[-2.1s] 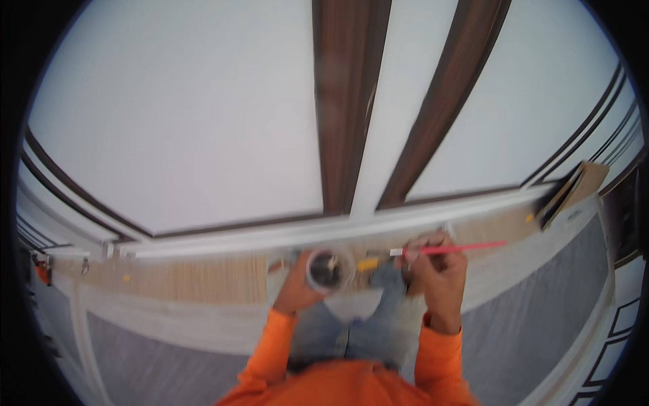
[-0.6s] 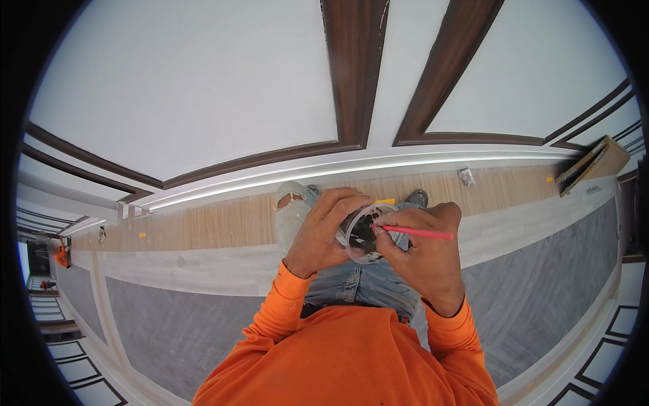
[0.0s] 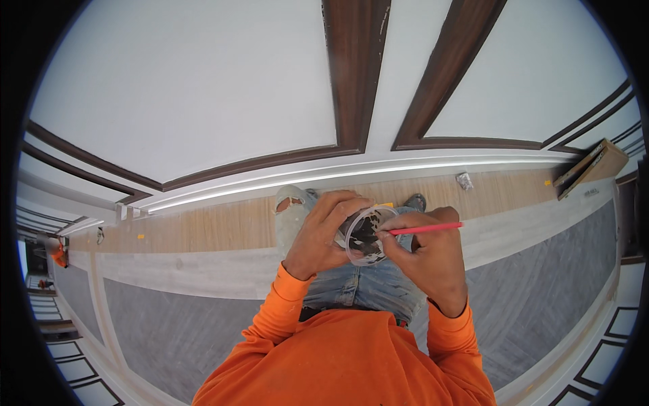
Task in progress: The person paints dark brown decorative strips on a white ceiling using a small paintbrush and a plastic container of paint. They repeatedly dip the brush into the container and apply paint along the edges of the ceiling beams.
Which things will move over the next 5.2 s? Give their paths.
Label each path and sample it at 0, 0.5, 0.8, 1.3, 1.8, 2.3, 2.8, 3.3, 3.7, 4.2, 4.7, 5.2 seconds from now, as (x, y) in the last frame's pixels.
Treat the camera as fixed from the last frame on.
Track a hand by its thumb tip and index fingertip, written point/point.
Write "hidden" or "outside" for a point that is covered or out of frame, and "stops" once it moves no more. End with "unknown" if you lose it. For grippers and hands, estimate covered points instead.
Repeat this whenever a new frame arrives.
small red-handled paintbrush: (408, 230) (424, 191) (447, 131) outside hidden hidden hidden hidden hidden hidden hidden hidden
clear plastic cup of dark paint: (367, 234) (349, 219) (323, 209) stops
left hand: (374, 250)/(368, 203) (357, 236)/(347, 194) (335, 224)/(320, 194) stops
right hand: (386, 236)/(389, 227) (428, 185)/(420, 185) (441, 126)/(440, 121) outside unknown

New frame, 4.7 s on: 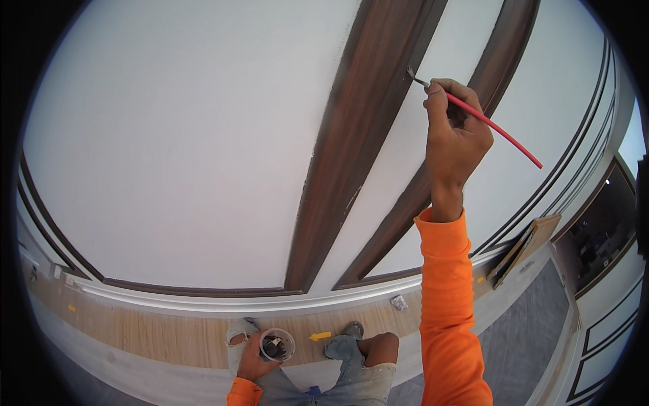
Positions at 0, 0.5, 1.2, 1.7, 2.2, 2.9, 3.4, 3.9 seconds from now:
small red-handled paintbrush: (478, 114) (483, 99) (475, 115) (477, 116) (477, 114) (483, 105) (474, 120) (476, 119)
right hand: (435, 87)/(434, 84) (441, 73)/(439, 71) (433, 83)/(436, 79) (435, 86)/(437, 80) (434, 84)/(436, 80) (442, 71)/(445, 66) (429, 90)/(432, 86) (432, 88)/(434, 82)

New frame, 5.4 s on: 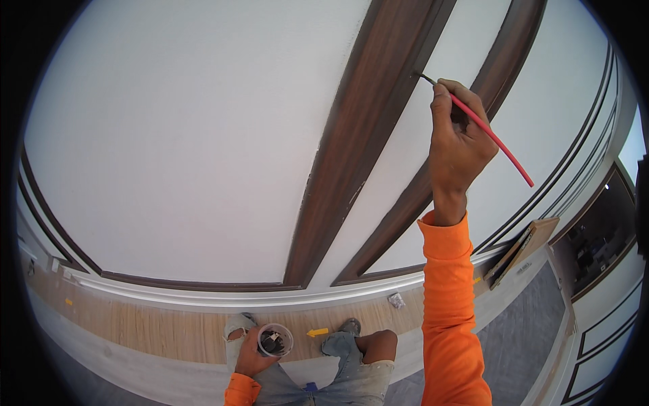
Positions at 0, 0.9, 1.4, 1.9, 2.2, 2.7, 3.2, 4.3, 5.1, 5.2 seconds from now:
small red-handled paintbrush: (479, 122) (474, 123) (472, 125) (465, 132) (465, 134) (460, 135) (457, 138) (461, 141) (467, 137) (469, 133)
right hand: (438, 91)/(440, 85) (436, 88)/(439, 84) (435, 93)/(439, 88) (427, 98)/(430, 92) (426, 100)/(429, 93) (425, 99)/(428, 92) (425, 102)/(430, 95) stops

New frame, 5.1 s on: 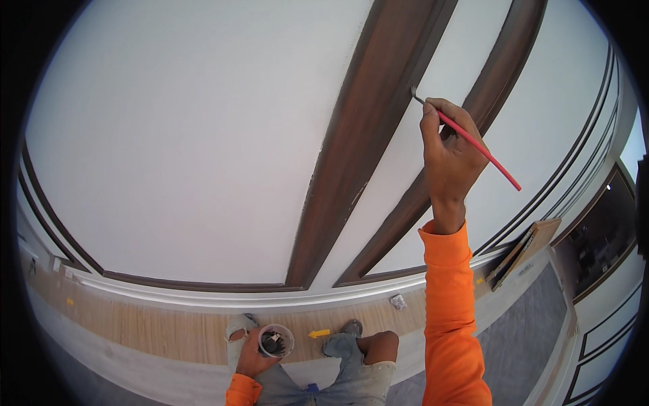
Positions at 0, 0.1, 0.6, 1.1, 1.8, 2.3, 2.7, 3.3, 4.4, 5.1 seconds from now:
small red-handled paintbrush: (467, 137) (469, 134) (468, 128) (470, 132) (455, 162) (439, 175) (443, 175) (442, 175) (444, 195) (377, 351)
clear plastic cup of dark paint: (276, 341) (275, 341) (274, 342) (274, 342) (275, 342) (274, 342) (274, 342) (274, 342) (274, 340) (307, 360)
left hand: (283, 355)/(271, 331) (283, 356)/(271, 332) (282, 356)/(270, 331) (283, 356)/(270, 331) (283, 355)/(270, 331) (284, 356)/(269, 331) (284, 356)/(269, 332) (283, 355)/(271, 331) (282, 354)/(269, 330) (316, 371)/(299, 334)
right hand: (428, 105)/(432, 98) (428, 103)/(432, 97) (425, 98)/(428, 94) (432, 101)/(433, 96) (417, 134)/(419, 131) (409, 146)/(412, 141) (412, 143)/(415, 139) (411, 144)/(413, 139) (409, 167)/(413, 158) (352, 356)/(354, 347)

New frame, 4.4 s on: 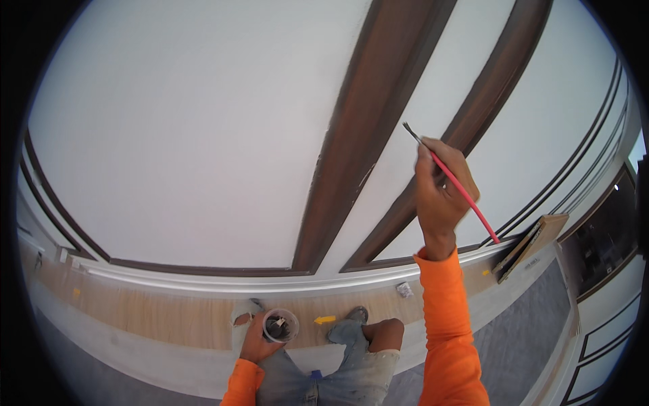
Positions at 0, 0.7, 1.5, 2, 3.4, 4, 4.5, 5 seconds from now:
small red-handled paintbrush: (454, 181) (382, 339) (351, 359) (354, 358) (420, 275) (439, 200) (458, 169) (457, 168)
clear plastic cup of dark paint: (280, 326) (312, 345) (324, 358) (326, 361) (276, 328) stops
left hand: (288, 340)/(275, 315) (320, 357)/(305, 319) (326, 368)/(315, 332) (328, 370)/(319, 335) (293, 340)/(276, 314) (287, 343)/(274, 317) (286, 343)/(273, 317) unknown
right hand: (420, 151)/(423, 142) (357, 342)/(359, 334) (335, 362)/(334, 355) (336, 360)/(336, 356) (417, 275)/(418, 270) (422, 180)/(428, 177) (429, 137)/(436, 137) (426, 135)/(433, 135)

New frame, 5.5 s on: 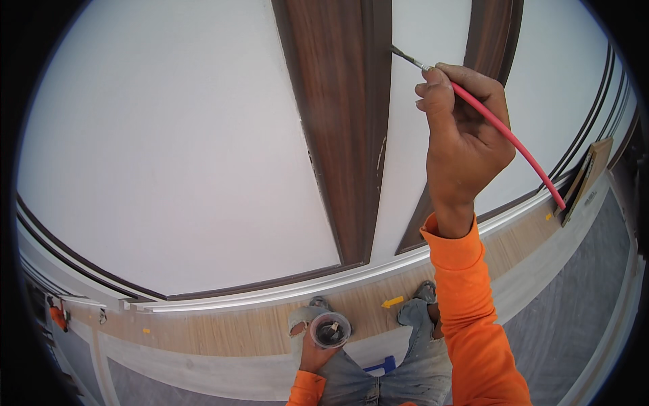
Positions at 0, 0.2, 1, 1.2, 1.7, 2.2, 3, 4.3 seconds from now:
small red-handled paintbrush: (487, 114) (488, 115) (428, 251) (405, 304) (403, 342) (398, 357) (394, 356) (457, 213)
clear plastic cup of dark paint: (330, 331) (330, 331) (332, 332) (340, 330) (358, 347) (362, 356) (368, 358) (327, 333)
left hand: (346, 342)/(329, 318) (346, 342)/(328, 318) (346, 341)/(328, 318) (352, 339)/(334, 314) (365, 356)/(350, 324) (367, 366)/(352, 332) (370, 368)/(359, 335) (344, 342)/(327, 319)
right hand: (426, 75)/(436, 73) (430, 74)/(438, 72) (396, 247)/(397, 243) (377, 314)/(376, 309) (379, 351)/(378, 345) (379, 362)/(382, 356) (378, 361)/(380, 354) (431, 203)/(444, 197)

